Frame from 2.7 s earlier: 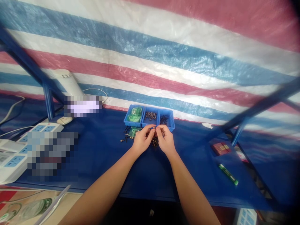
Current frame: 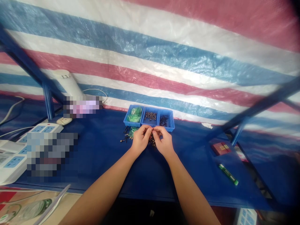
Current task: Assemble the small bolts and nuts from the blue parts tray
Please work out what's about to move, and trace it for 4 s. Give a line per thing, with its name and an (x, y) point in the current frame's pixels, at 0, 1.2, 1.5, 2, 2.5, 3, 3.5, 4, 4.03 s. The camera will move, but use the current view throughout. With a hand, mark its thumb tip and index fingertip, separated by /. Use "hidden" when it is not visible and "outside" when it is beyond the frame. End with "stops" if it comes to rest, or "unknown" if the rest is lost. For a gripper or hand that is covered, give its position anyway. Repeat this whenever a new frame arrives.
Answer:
left hand: (151, 130)/(152, 130) (151, 129)/(148, 125) (151, 129)/(148, 126) (153, 132)/(151, 126) (134, 120)/(140, 121) (138, 121)/(140, 126) (146, 125)/(142, 134) (149, 126)/(144, 135) (149, 126)/(145, 135)
right hand: (155, 132)/(153, 130) (158, 130)/(155, 127) (156, 131)/(155, 127) (159, 128)/(156, 129) (157, 128)/(155, 133) (154, 131)/(154, 136) (155, 146)/(156, 143) (157, 139)/(155, 137) (157, 138)/(155, 136)

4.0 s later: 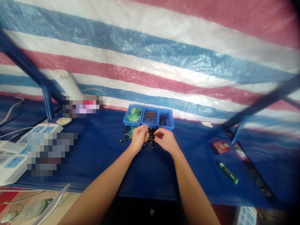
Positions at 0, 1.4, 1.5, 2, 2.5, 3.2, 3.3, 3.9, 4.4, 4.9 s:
small black bolt: hidden (150, 134) (151, 132) (154, 129) stops
left hand: (149, 126)/(145, 134) (139, 121)/(144, 121) (147, 125)/(149, 124) (154, 130)/(153, 128) (152, 129)/(152, 131) (152, 129)/(153, 130) stops
right hand: (157, 138)/(155, 136) (154, 132)/(156, 132) (156, 131)/(158, 130) (158, 129)/(160, 128) (155, 130)/(154, 127) (154, 130)/(153, 127) (153, 131)/(152, 127) (156, 128)/(154, 128) (155, 129)/(154, 126) (155, 130)/(154, 125)

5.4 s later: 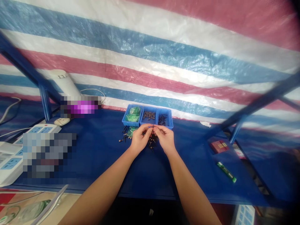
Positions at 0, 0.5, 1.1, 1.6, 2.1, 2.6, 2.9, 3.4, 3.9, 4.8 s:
small black bolt: hidden hidden hidden hidden hidden hidden hidden hidden (151, 142) (154, 128)
left hand: (151, 130)/(152, 126) (151, 130)/(151, 127) (151, 130)/(151, 129) (150, 129)/(151, 131) (150, 129)/(150, 134) (145, 127)/(146, 135) (146, 127)/(146, 136) (146, 128)/(146, 136) (147, 128)/(146, 136) (153, 131)/(154, 129)
right hand: (155, 129)/(154, 126) (155, 129)/(154, 125) (154, 130)/(153, 126) (153, 130)/(152, 127) (153, 130)/(151, 128) (154, 130)/(154, 122) (152, 136)/(154, 136) (150, 146)/(155, 143) (154, 144)/(152, 142) (156, 128)/(158, 127)

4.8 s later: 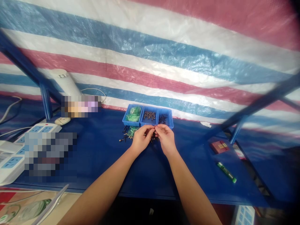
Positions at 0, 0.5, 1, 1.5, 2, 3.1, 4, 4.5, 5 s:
right hand: (157, 128)/(158, 127) (152, 131)/(152, 127) stops

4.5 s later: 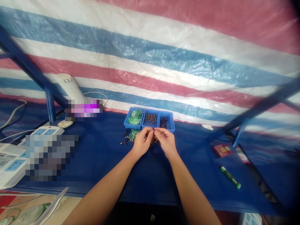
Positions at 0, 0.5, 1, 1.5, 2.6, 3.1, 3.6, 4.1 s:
left hand: (152, 133)/(153, 133) (152, 132)/(153, 133) (152, 133)/(153, 131) (151, 132)/(152, 136) (152, 132)/(152, 134) (152, 132)/(153, 133) (151, 130)/(153, 131) (139, 124)/(141, 124)
right hand: (156, 132)/(155, 129) (155, 133)/(154, 130) (155, 133)/(154, 129) (155, 133)/(154, 130) (155, 133)/(153, 130) (154, 133)/(153, 130) (154, 134)/(154, 134) (151, 138)/(148, 134)

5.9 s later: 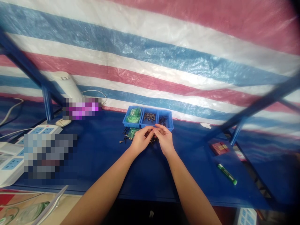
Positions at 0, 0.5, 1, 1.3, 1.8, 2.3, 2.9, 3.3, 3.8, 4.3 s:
left hand: (154, 133)/(155, 130) (152, 130)/(151, 132) (151, 130)/(150, 132) (149, 128)/(149, 133) (150, 129)/(151, 129) (151, 129)/(151, 128) (150, 129)/(151, 128) (150, 129)/(151, 128) (150, 129)/(150, 130) (149, 128)/(149, 135)

